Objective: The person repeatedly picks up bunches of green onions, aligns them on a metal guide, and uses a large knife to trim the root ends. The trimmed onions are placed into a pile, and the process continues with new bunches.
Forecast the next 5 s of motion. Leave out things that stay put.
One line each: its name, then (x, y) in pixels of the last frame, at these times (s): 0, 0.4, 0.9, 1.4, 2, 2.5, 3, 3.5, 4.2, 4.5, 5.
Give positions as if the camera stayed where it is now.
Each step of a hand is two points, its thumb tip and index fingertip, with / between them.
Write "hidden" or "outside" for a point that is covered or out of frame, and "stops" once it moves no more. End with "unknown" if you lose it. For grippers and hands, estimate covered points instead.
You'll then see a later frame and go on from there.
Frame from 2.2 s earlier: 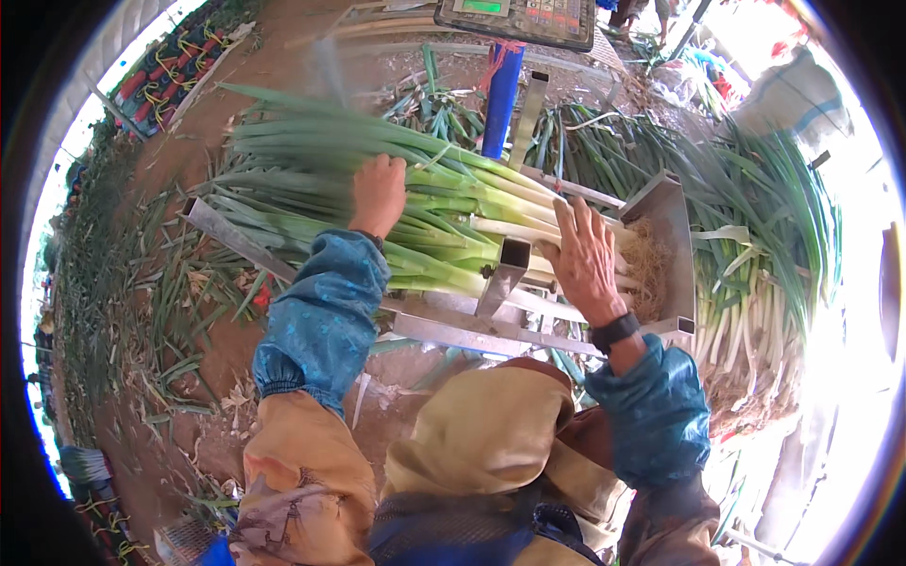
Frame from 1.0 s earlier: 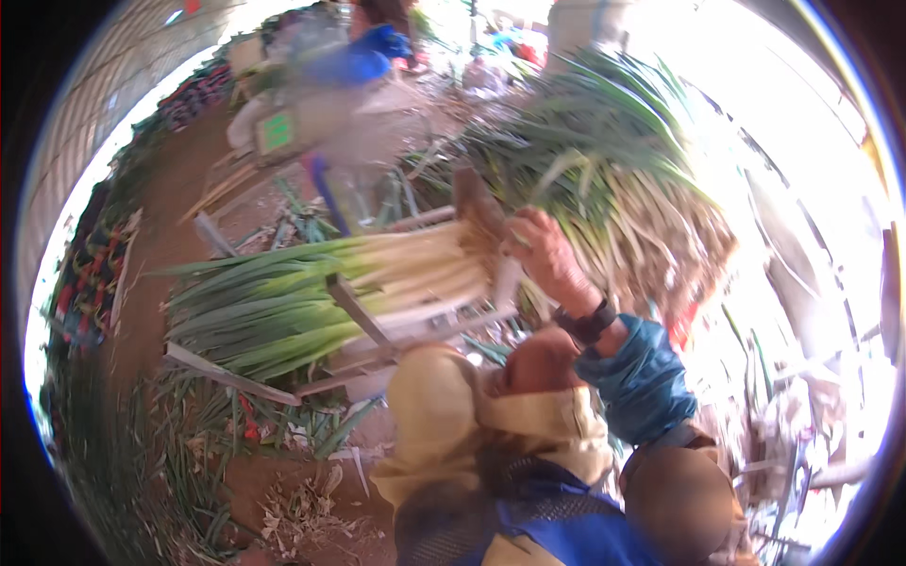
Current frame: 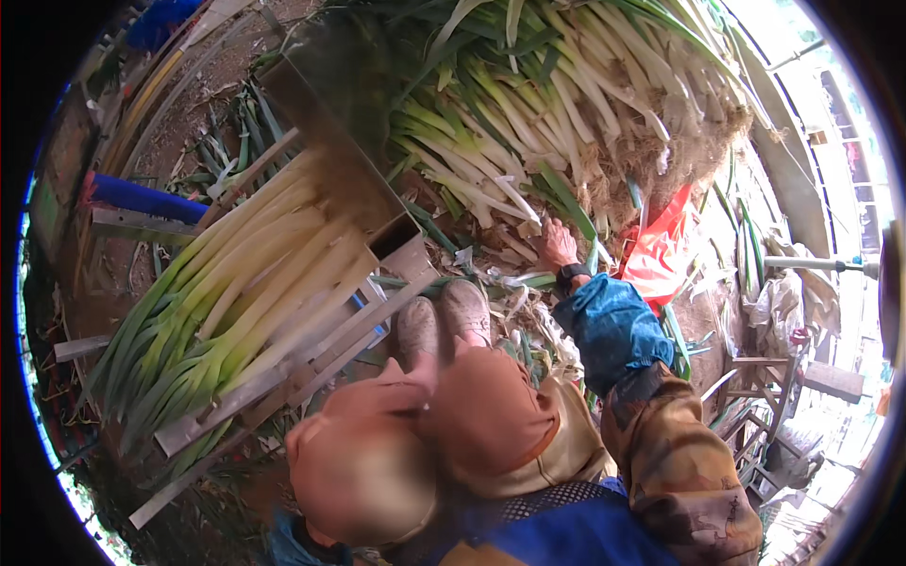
long green onion: (474, 177) (476, 166) (492, 153) (547, 257) (563, 208) (571, 175) (581, 203) (624, 252) (54, 318) (190, 354) (223, 324)
left hand: (357, 462)/(340, 429) (351, 467)/(331, 434) (398, 443)/(381, 401) (624, 241)/(614, 244) (622, 269)/(614, 256) (613, 294)/(610, 282) (671, 288)/(667, 277) (672, 289)/(666, 280) unknown
right hand: (534, 236)/(543, 221) (540, 226)/(544, 220) (635, 205)/(632, 190) (698, 386)/(709, 375) (665, 364)/(660, 359) (613, 331)/(613, 328) (671, 379)/(674, 368) (697, 442)/(682, 422) (495, 317)/(480, 279) (304, 214)/(302, 206) (352, 207)/(352, 197)

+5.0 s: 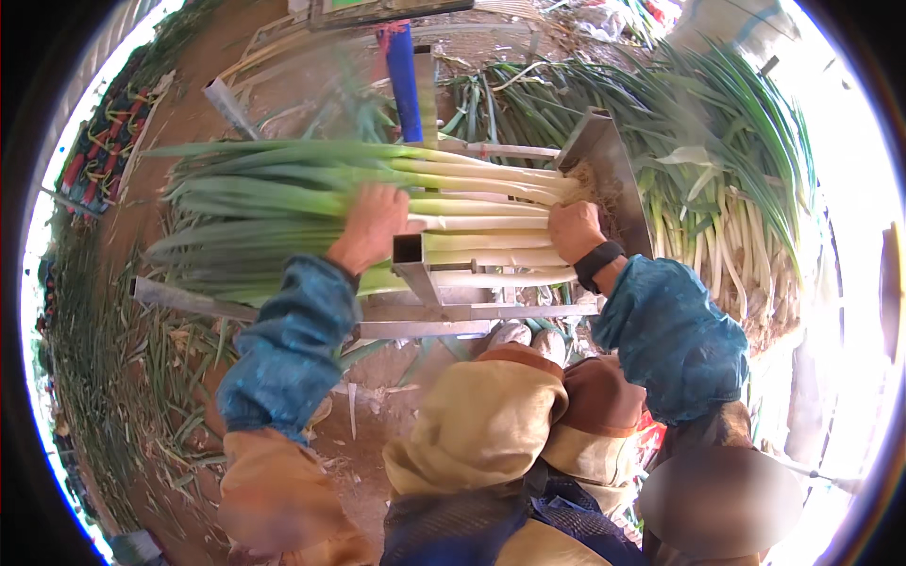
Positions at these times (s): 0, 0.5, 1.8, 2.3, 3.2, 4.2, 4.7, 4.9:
thick green onion: hidden hidden (612, 215) (612, 215) (664, 218) (654, 267) (700, 297) (696, 325)
long loose onion leaf: hidden hidden (608, 283) (563, 341) (563, 341) (563, 341) (563, 341) hidden
left hand: (415, 227)/(396, 196) (387, 220)/(382, 191) (352, 234)/(359, 197) (360, 228)/(363, 193) (400, 188)/(409, 151) (678, 310)/(676, 312) (694, 338)/(691, 341) (691, 312)/(686, 317)
right hand: (557, 228)/(559, 221) (666, 204)/(665, 195) (629, 372)/(628, 370) (631, 336)/(638, 315) (684, 311)/(682, 313) (739, 436)/(734, 434) (694, 419)/(685, 409) (688, 467)/(692, 455)

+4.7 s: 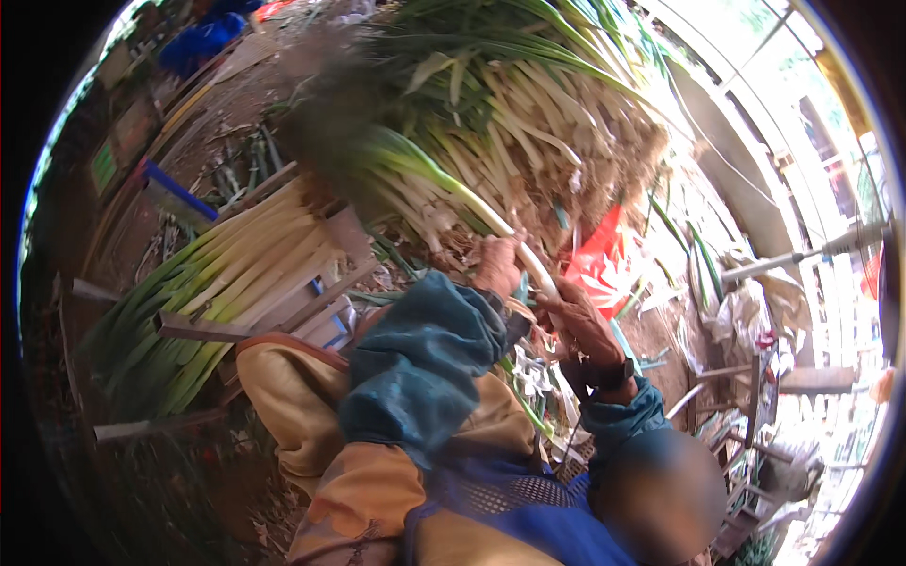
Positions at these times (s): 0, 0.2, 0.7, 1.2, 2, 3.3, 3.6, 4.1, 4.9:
thick green onion: (453, 187) (453, 215) (378, 112) (95, 279) (173, 236) (190, 265) (190, 252) (188, 265) (192, 263)
left hand: (515, 223)/(517, 227) (491, 203)/(492, 210) (381, 92)/(371, 91) (68, 305)/(75, 296) (196, 233)/(183, 233) (209, 252)/(197, 244) (215, 241)/(202, 242) (219, 246)/(215, 245) (217, 239)/(219, 238)
right hand: (545, 303)/(539, 297) (574, 355)/(574, 341) (554, 310)/(556, 288) (229, 186)/(201, 172) (314, 150)/(324, 151) (240, 246)/(218, 207) (251, 226)/(250, 197) (255, 224)/(255, 195) (270, 211)/(279, 203)

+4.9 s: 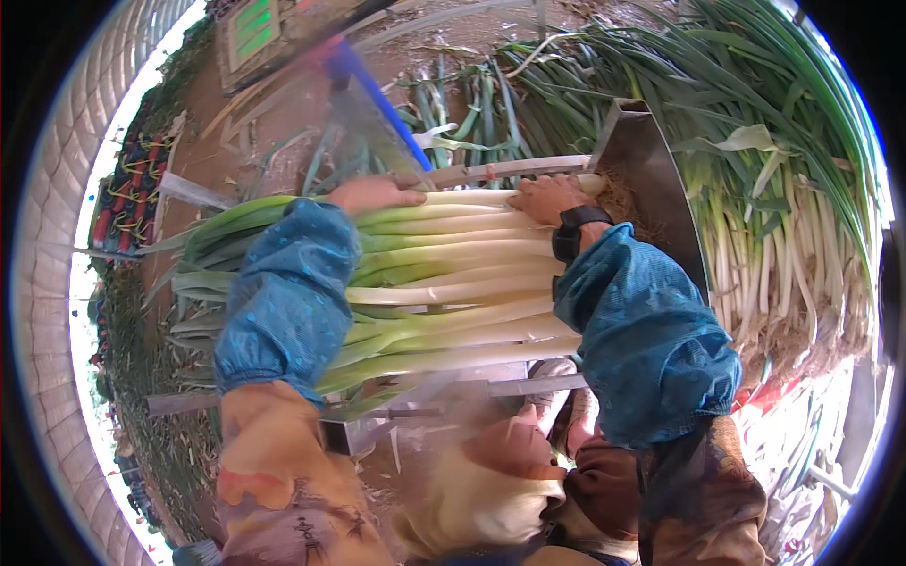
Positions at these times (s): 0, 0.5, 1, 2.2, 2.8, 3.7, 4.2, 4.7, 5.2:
thick green onion: (361, 202) (355, 196) (416, 192) (416, 192) (416, 192) (416, 192) hidden hidden hidden
green onion with forked leaves: hidden hidden hidden (632, 220) (632, 220) (638, 222) (639, 221) (666, 261) (651, 262)
left hand: (419, 200)/(416, 192) (334, 260)/(311, 222) (378, 297)/(377, 276) (497, 502)/(491, 463) (498, 506)/(486, 466) (519, 499)/(503, 457) (708, 392)/(715, 355) (678, 355)/(670, 344) (648, 377)/(646, 379)
right hand: (512, 201)/(522, 191) (513, 198)/(527, 176) (719, 318)/(731, 271) (672, 326)/(673, 311) (674, 359)/(689, 342) (661, 328)/(658, 326) (644, 347)/(646, 335) (646, 407)/(639, 404) (677, 354)/(684, 344)

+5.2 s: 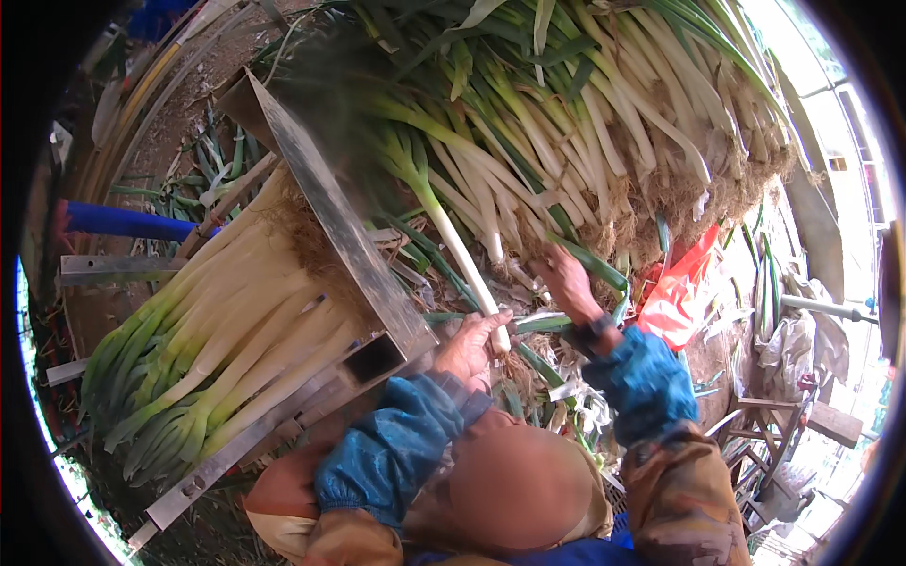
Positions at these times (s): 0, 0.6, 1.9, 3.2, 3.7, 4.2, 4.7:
green onion with forked leaves: (426, 195) (426, 186) (418, 185) (419, 172) (408, 184) (416, 179) (407, 173)
curved green onion: (450, 139) (450, 139) (449, 146) (396, 204) (397, 257) (405, 250) (400, 246)
left hand: (505, 314)/(509, 314) (498, 309)/(506, 306) (498, 307)/(502, 307) (490, 303)/(493, 296) (481, 297)/(490, 290) (492, 291)/(498, 275) (493, 294)/(495, 281)
right hand: (536, 269)/(542, 254) (552, 355)/(545, 345) (507, 239)/(496, 229) (509, 218)/(510, 199) (468, 267)/(464, 251) (506, 327)/(509, 295) (582, 355)/(579, 333)

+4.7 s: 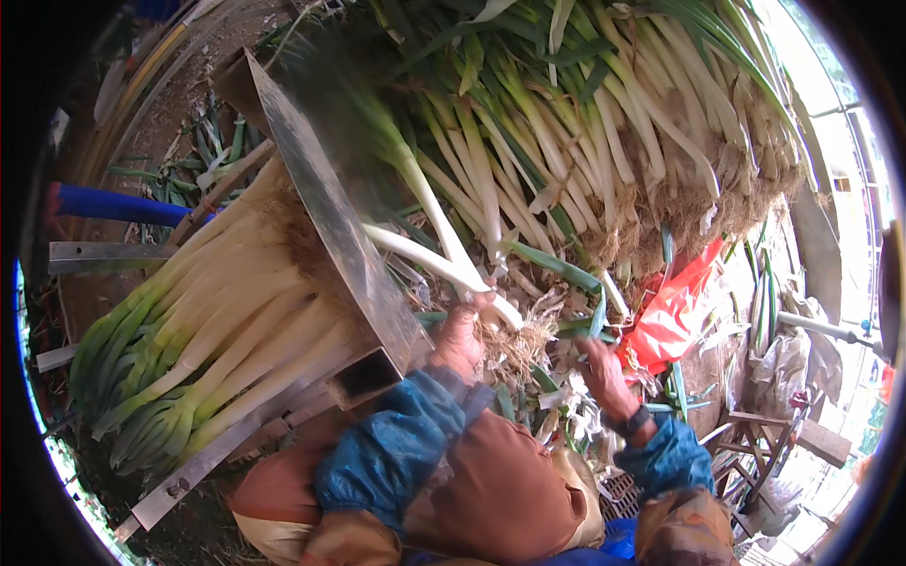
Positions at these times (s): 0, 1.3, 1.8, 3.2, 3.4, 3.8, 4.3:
green onion with forked leaves: (408, 167) (410, 180) (422, 185) (597, 246) (524, 251) (629, 292) (642, 322)
curved green onion: (396, 243) (399, 249) (401, 254) (619, 401) (619, 401) hidden hidden
straight green onion: (477, 149) (475, 187) (475, 176) (647, 308) (557, 309) (678, 380) (691, 416)
left hand: (491, 298)/(493, 283) (485, 300)/(491, 287) (497, 301)/(497, 292) (673, 243)/(652, 253) (597, 197)/(596, 200) (604, 244)/(595, 229) (615, 265)/(607, 258)
right hand: (577, 363)/(575, 341) (525, 271)/(504, 280) (510, 286)/(500, 281) (718, 378)/(714, 348) (721, 448)/(731, 404) (684, 481)/(695, 440) (683, 481)/(684, 451)

